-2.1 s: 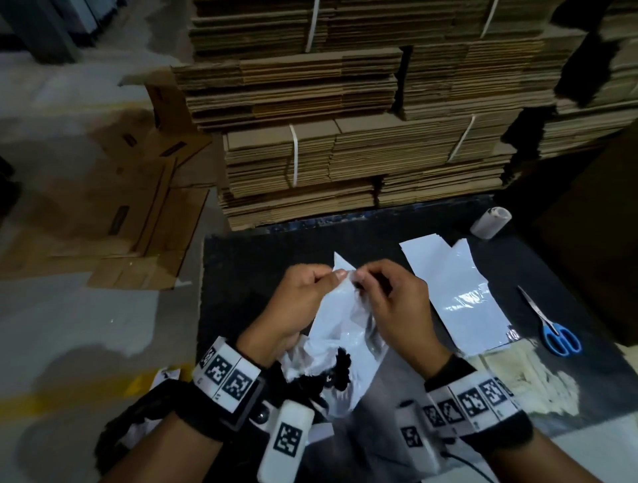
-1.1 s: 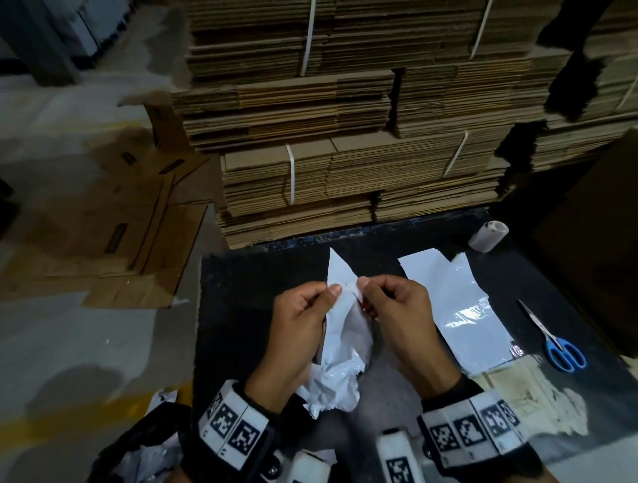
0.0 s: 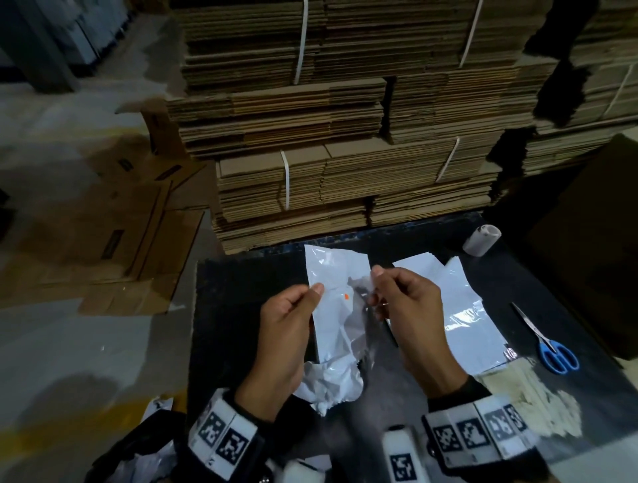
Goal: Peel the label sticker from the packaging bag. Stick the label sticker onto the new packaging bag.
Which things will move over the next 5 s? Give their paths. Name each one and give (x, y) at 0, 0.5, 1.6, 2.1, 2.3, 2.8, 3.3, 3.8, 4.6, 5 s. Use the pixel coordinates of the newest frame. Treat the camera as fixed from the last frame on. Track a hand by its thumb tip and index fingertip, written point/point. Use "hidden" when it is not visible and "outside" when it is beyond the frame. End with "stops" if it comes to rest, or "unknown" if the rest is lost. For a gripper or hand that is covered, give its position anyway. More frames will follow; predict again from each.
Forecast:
torn crumpled white mailer bag: (336, 331) (278, 381) (260, 389) (260, 389) (260, 389) (260, 389) (260, 389) (246, 406) (244, 395) (241, 406)
small white and orange label sticker: (363, 284) (335, 325) hidden (360, 325) (361, 326) (362, 326) (361, 321) (366, 325) stops
narrow white plastic strip: (317, 463) (317, 463) (317, 463) (317, 463) (317, 463) (317, 463) (317, 463) (317, 463) (265, 445) (268, 440)
left hand: (320, 287)/(332, 294) (269, 339)/(270, 345) (349, 356)/(336, 325) (344, 353)/(333, 323) (345, 354)/(333, 324) (348, 358)/(334, 326) (311, 361)/(307, 341) (241, 430)/(242, 409) (246, 416)/(252, 412) (373, 354)/(374, 347)
right hand: (378, 269)/(367, 286) (342, 311)/(334, 330) (358, 309)/(365, 314) (364, 340)/(367, 331) (372, 345)/(365, 328) (376, 340)/(365, 327) (365, 341)/(360, 331) (280, 408)/(273, 395) (289, 429)/(278, 419) (411, 347)/(405, 335)

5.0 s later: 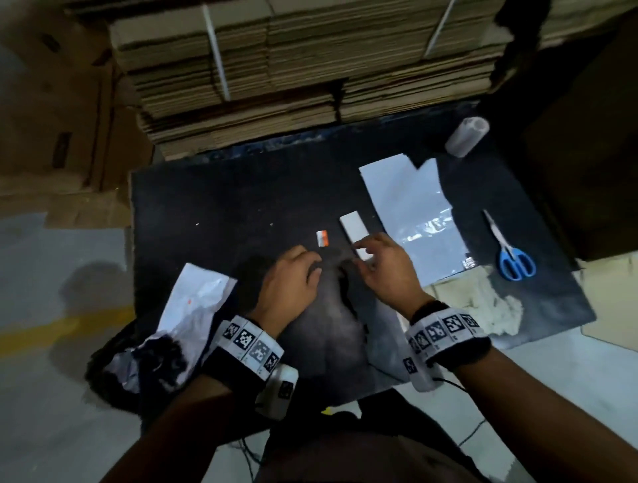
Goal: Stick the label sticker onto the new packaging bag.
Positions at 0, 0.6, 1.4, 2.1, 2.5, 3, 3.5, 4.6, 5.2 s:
small white box: (355, 232) (355, 232) (355, 232) (355, 232) (355, 232) hidden hidden (357, 235) (336, 257)
new white mailer bag with dark flap: (417, 219) (428, 214) (456, 220) (429, 132) (332, 165) (283, 251) (293, 254) (312, 323) (306, 337)
left hand: (317, 271)/(320, 263) (433, 255)/(422, 241) (432, 203)/(434, 211) (400, 82)/(395, 93) (288, 128)/(293, 116) (225, 207)/(228, 203) (237, 260)/(240, 255) (286, 281)/(290, 274) (274, 288)/(292, 270)
right hand: (359, 262)/(355, 250) (452, 258)/(449, 248) (459, 215)/(454, 192) (445, 102)/(462, 59) (364, 163)/(355, 139) (307, 244)/(303, 220) (333, 222)/(328, 223) (355, 243)/(365, 224) (334, 262)/(336, 226)

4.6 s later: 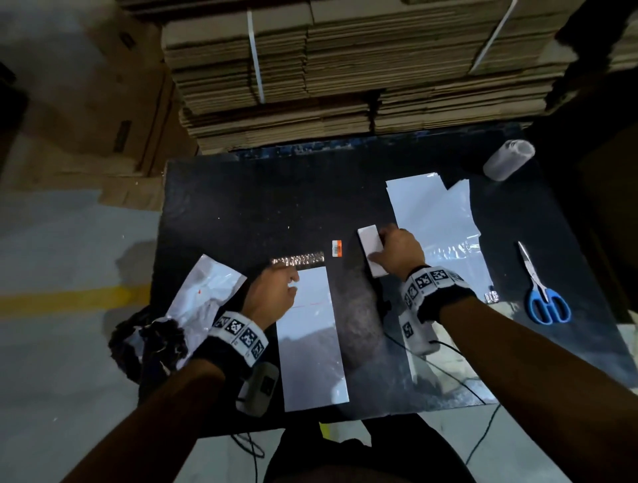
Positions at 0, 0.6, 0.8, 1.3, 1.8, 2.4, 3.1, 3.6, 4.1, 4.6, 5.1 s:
small white box: (372, 250) (346, 269) (330, 268) (331, 269) (333, 266) (319, 254) (312, 264) (309, 261) (310, 266) (305, 271) (300, 236)
new white mailer bag with dark flap: (309, 334) (303, 346) (300, 349) (302, 349) (302, 353) (297, 349) (296, 349) (291, 346) (282, 352) (269, 337) (264, 292)
left hand: (292, 287)/(297, 280) (280, 291)/(300, 275) (285, 289)/(300, 281) (292, 287)/(302, 274) (289, 282)/(296, 284) (289, 288)/(297, 280) (291, 286)/(289, 287) (295, 287)/(289, 285) (299, 281)/(286, 287) (287, 266)/(293, 263) (274, 230)/(279, 223)
right hand: (368, 258)/(382, 239) (342, 275)/(349, 238) (333, 267)/(341, 245) (343, 268)/(354, 256) (343, 265)/(359, 257) (329, 251)/(338, 238) (321, 257)/(326, 246) (316, 254)/(315, 244) (324, 254)/(323, 245) (314, 263)/(315, 252) (311, 231)/(308, 214)

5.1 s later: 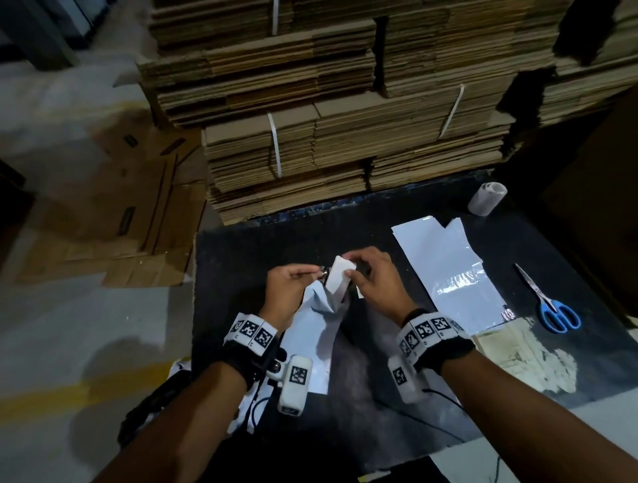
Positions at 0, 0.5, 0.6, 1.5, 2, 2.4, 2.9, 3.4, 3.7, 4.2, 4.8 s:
small white box: (339, 278) (335, 229) (335, 227) hidden hidden hidden hidden hidden hidden hidden hidden
new white mailer bag with dark flap: (313, 334) (312, 292) (313, 290) (354, 248) (434, 207) (406, 188) (358, 188) (332, 225) (302, 243) (343, 341) (360, 349)
left hand: (315, 276)/(318, 270) (319, 246)/(295, 219) (327, 261)/(320, 239) (345, 200)/(349, 220) (392, 150)/(399, 152) (388, 105)/(378, 127) (310, 123)/(310, 154) (264, 129)/(270, 133) (276, 186)/(275, 191) (306, 272)/(309, 273) (317, 299)/(318, 294)
right hand: (348, 272)/(344, 259) (342, 224)/(339, 214) (341, 223)/(338, 212) (379, 202)/(387, 192) (434, 154)/(431, 143) (419, 132)/(415, 125) (371, 115)/(373, 120) (329, 159)/(315, 147) (316, 240)/(307, 213) (348, 304)/(345, 304) (358, 295)/(356, 301)

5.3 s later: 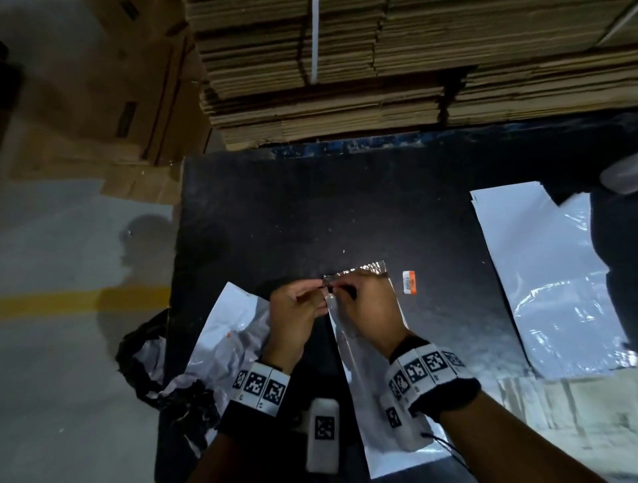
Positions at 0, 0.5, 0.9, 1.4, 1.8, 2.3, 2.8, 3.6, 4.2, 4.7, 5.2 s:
new white mailer bag with dark flap: (377, 373) (356, 373) (353, 370) (351, 370) (352, 370) (351, 372) (352, 371) (358, 371) stops
clear adhesive liner strip: hidden hidden hidden hidden hidden hidden hidden (329, 277) (337, 271) (342, 271) (345, 271)
left hand: (321, 291)/(324, 283) (313, 297)/(306, 276) (313, 299)/(308, 275) (310, 291)/(311, 279) (313, 285)/(312, 278) (311, 290)/(311, 283) (313, 288)/(317, 283) (317, 296)/(316, 284) (328, 291)/(325, 273) stops
right hand: (337, 291)/(326, 287) (320, 291)/(312, 283) (318, 286)/(310, 278) (323, 276)/(318, 278) (326, 277)/(320, 279) (329, 281)/(320, 278) (333, 276)/(325, 272) (336, 275)/(331, 275) (347, 270)/(340, 265) (351, 267)/(342, 265) (357, 267)/(348, 263)

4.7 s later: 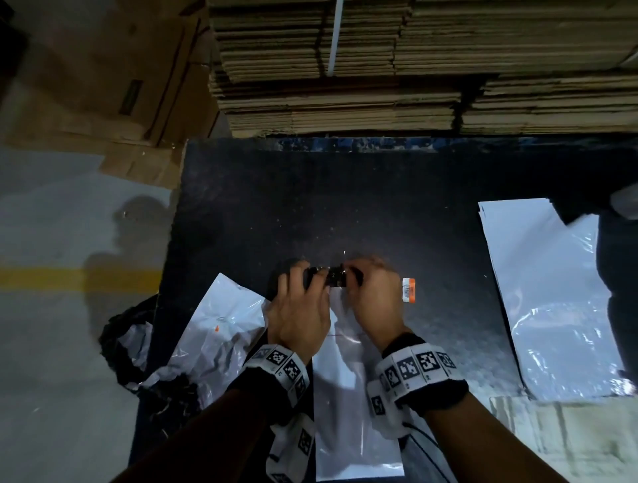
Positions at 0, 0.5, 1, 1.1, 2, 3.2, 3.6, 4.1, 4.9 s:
new white mailer bag with dark flap: (346, 372) (348, 372) (348, 371) (348, 372) (350, 373) (352, 370) (352, 372) (343, 408) (343, 408)
clear adhesive liner strip: (341, 272) (344, 272) (343, 273) (343, 275) (350, 275) (354, 274) (420, 246) (307, 347) hidden
left hand: (325, 291)/(324, 276) (324, 293)/(323, 277) (325, 289)/(322, 277) (325, 288)/(323, 278) (326, 289)/(322, 277) (325, 289)/(321, 277) (326, 290)/(320, 288) (221, 344)/(226, 342) (100, 428)/(118, 397)
right hand: (350, 269)/(342, 266) (358, 269)/(348, 264) (362, 269)/(352, 265) (358, 275)/(347, 268) (371, 278)/(359, 272) (379, 270)/(372, 274) (432, 255)/(429, 252) (321, 334)/(308, 335) (193, 423)/(178, 402)

